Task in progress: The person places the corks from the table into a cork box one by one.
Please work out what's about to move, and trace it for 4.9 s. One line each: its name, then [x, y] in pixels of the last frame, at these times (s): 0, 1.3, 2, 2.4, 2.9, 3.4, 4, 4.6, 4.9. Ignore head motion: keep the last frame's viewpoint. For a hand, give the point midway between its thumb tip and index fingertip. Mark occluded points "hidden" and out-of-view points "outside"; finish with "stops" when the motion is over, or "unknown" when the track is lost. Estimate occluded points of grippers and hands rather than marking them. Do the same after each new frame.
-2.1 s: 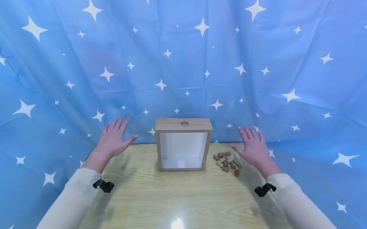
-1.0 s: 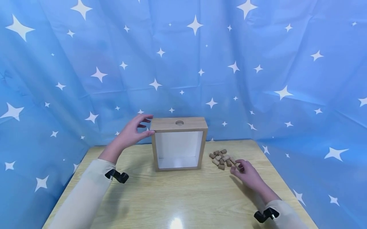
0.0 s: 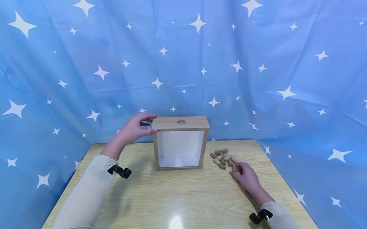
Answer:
brown cork: [235, 169] [232, 147] [225, 125] [214, 119] [196, 117] [183, 119] [181, 121] [190, 156] [183, 161]
right hand: [237, 171] [236, 145] [229, 126] [219, 121] [203, 118] [190, 117] [187, 120] [197, 121] [213, 124]

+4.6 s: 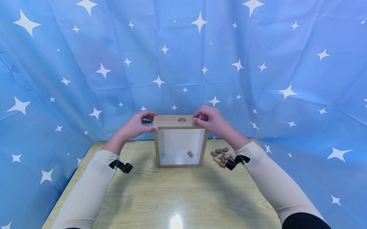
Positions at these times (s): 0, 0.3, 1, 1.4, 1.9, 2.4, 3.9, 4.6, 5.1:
brown cork: [190, 154] [185, 159] stops
brown cork: [222, 165] [222, 165] [222, 165] [222, 165] [223, 164] [223, 164] [220, 137] [216, 125] [210, 120]
right hand: [198, 120] [213, 123] [228, 152] [229, 162] [228, 165] [228, 165] [225, 138] [222, 127] [215, 122]

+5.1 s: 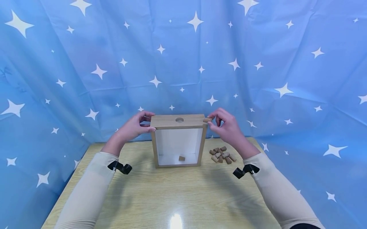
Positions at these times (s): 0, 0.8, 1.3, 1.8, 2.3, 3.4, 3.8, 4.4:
brown cork: [207, 120] [191, 114] [183, 116] [180, 119] [179, 153] [166, 159] stops
right hand: [212, 121] [197, 115] [190, 116] [185, 117] [185, 118] [223, 124] [228, 136] [232, 152]

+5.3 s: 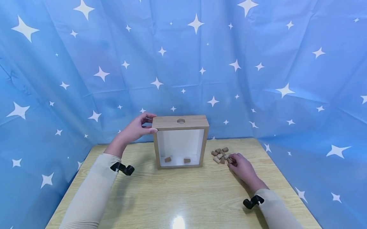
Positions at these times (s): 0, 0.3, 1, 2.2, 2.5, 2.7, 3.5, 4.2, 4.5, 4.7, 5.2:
brown cork: [230, 160] [230, 160] [231, 156] [224, 125] [221, 120] [216, 118] [189, 115] [181, 119] [181, 120] [181, 136] [180, 156]
right hand: [233, 161] [233, 161] [234, 157] [229, 127] [225, 121] [220, 118] [196, 114] [188, 117] [187, 118] [187, 118] [196, 118]

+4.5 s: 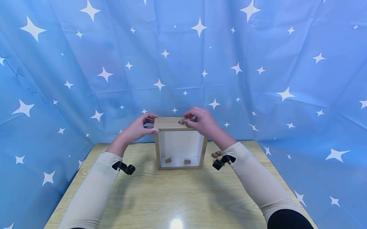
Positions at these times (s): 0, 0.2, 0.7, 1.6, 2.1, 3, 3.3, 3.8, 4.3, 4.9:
brown cork: [182, 121] [183, 137] [182, 158] stops
pale cork: [235, 161] [235, 161] [235, 161] [235, 161] [235, 161] [235, 160] [236, 160] [237, 153] [234, 145] [227, 126]
right hand: [188, 119] [189, 119] [198, 119] [234, 127] [240, 144] [238, 160] [239, 160] [240, 153] [237, 144] [231, 128]

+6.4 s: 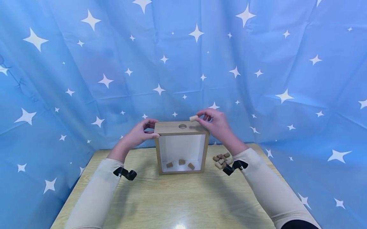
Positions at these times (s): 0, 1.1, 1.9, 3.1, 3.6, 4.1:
pale cork: [194, 118] [181, 160] [184, 168] stops
right hand: [201, 117] [190, 121] [219, 127] [234, 156] [233, 162] [235, 163]

